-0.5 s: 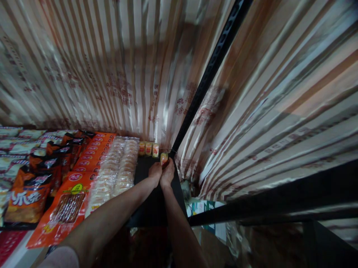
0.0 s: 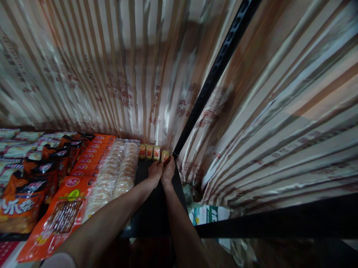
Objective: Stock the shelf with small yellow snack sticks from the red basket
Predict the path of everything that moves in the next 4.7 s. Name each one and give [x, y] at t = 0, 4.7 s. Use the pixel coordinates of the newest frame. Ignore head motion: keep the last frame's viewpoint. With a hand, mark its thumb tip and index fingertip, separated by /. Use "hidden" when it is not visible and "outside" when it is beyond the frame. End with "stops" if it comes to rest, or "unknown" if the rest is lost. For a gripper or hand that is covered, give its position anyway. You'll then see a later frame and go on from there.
left hand: [161, 163]/[162, 163] [113, 265]/[121, 250]
right hand: [164, 164]/[170, 155] [128, 254]/[124, 253]

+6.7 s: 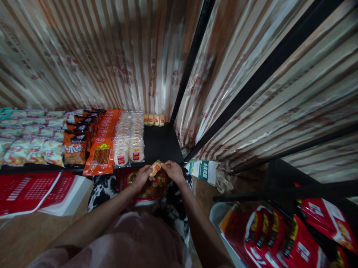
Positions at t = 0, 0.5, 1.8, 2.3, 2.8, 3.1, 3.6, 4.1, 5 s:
small yellow snack packet: [155, 168] [157, 166] [165, 142] [169, 136] [171, 128] [171, 125] [169, 121] stops
right hand: [162, 163]/[163, 168] [163, 162]/[158, 157] [166, 147]/[167, 142] [169, 140]/[171, 135] [170, 132]/[172, 131] [170, 128]/[172, 128] [168, 124]/[170, 124] stops

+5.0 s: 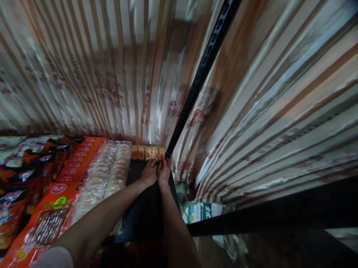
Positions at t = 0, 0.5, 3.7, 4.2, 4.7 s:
left hand: [156, 171]/[158, 168] [160, 181]/[161, 179] unknown
right hand: [162, 163]/[162, 157] [163, 174]/[160, 170] unknown

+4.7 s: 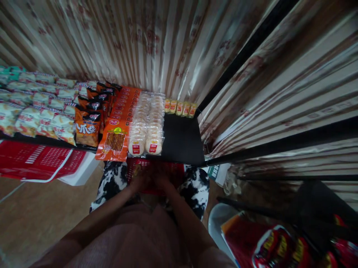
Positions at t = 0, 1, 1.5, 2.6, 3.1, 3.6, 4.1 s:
small yellow snack packet: hidden [149, 178] [154, 176] [166, 170] [172, 165] [178, 160] [180, 153]
left hand: [148, 180]/[153, 172] [145, 183]/[150, 175] [151, 178]/[154, 171] [165, 174]/[165, 165] [170, 165]/[170, 159] [176, 160]/[177, 153] [178, 154]/[178, 146]

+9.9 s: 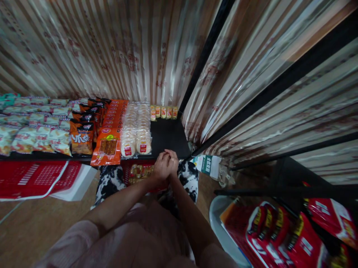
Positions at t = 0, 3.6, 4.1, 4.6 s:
small yellow snack packet: hidden [163, 168] [166, 164] [167, 156]
left hand: [171, 160]/[172, 155] [161, 179]/[163, 174] [167, 174]/[168, 172] [162, 165]/[162, 160]
right hand: [169, 156]/[164, 151] [166, 166]/[168, 161] [166, 167]/[165, 164] [168, 157]/[170, 151]

